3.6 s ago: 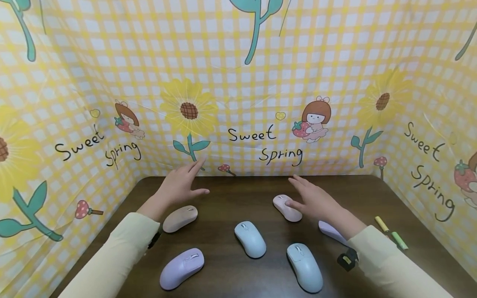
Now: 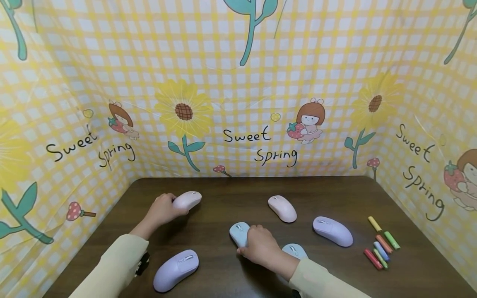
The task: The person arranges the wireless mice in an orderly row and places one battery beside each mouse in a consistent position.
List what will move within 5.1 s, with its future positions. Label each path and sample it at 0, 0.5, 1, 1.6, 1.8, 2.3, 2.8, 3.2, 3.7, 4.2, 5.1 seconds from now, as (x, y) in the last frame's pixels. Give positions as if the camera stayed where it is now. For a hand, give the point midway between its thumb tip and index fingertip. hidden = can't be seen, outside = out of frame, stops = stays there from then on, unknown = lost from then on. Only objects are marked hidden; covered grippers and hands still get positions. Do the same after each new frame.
pink wireless mouse: (186, 202) (199, 189) (202, 186) (204, 188) (205, 189) stops
light blue wireless mouse: (242, 238) (242, 237) (242, 237) (241, 237) (241, 236) (242, 236) (242, 236) (241, 236) (241, 236) (244, 215) (253, 190)
left hand: (176, 205) (188, 194) (193, 190) (196, 191) (197, 191) (199, 193) stops

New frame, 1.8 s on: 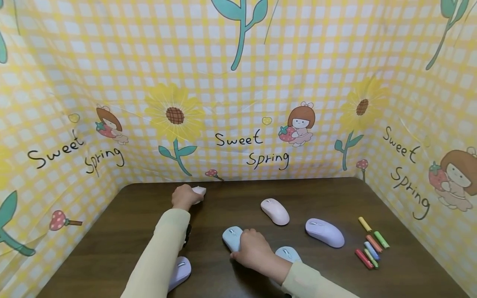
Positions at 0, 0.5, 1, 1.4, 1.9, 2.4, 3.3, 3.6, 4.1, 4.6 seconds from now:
light blue wireless mouse: (235, 241) (235, 240) (235, 240) (235, 241) (234, 241) (237, 219) (246, 193) stops
right hand: (230, 246) (230, 246) (230, 247) (230, 247) (231, 246) (232, 225) (237, 198) stops

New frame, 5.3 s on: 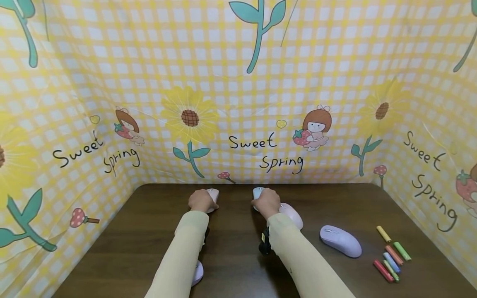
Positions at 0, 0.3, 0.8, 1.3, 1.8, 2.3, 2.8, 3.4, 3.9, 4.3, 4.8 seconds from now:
right hand: (248, 200) (248, 201) (248, 200) (248, 201) (247, 199) (252, 193) (262, 186) (271, 194) (280, 200) (282, 211) (282, 221)

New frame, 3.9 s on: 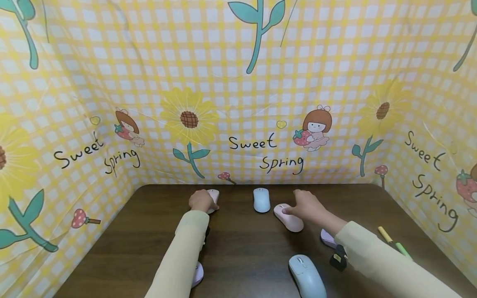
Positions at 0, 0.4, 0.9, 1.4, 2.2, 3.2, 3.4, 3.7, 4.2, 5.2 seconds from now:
pink wireless mouse: (288, 218) (288, 218) (288, 216) (287, 216) (288, 213) (305, 192) (305, 192) (308, 194) (312, 198) (310, 199)
right hand: (280, 201) (283, 212) (283, 222) (283, 223) (284, 219) (298, 197) (298, 196) (302, 197) (304, 202) (303, 204)

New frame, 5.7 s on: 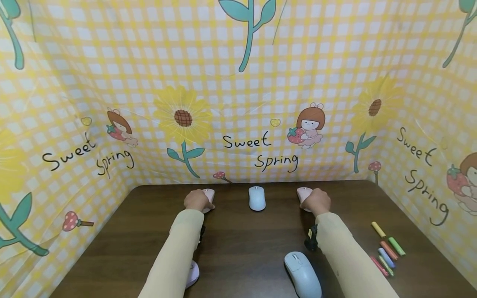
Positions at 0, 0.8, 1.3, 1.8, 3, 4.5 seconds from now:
purple wireless mouse: (192, 274) (192, 274) (192, 274) (192, 274) (192, 274) (178, 283)
left hand: (200, 202) (200, 201) (199, 200) (191, 200) (182, 232) (164, 281)

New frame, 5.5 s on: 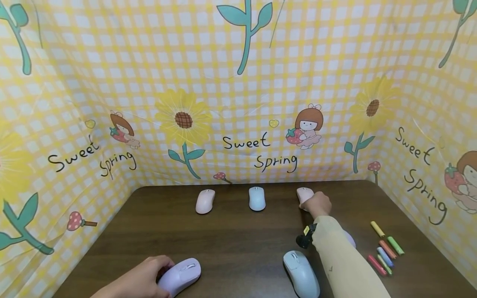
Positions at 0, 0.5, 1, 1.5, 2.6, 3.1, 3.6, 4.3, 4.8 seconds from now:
purple wireless mouse: (180, 276) (187, 254) (194, 239) (194, 231) stops
left hand: (168, 280) (177, 258) (184, 244) (184, 234) stops

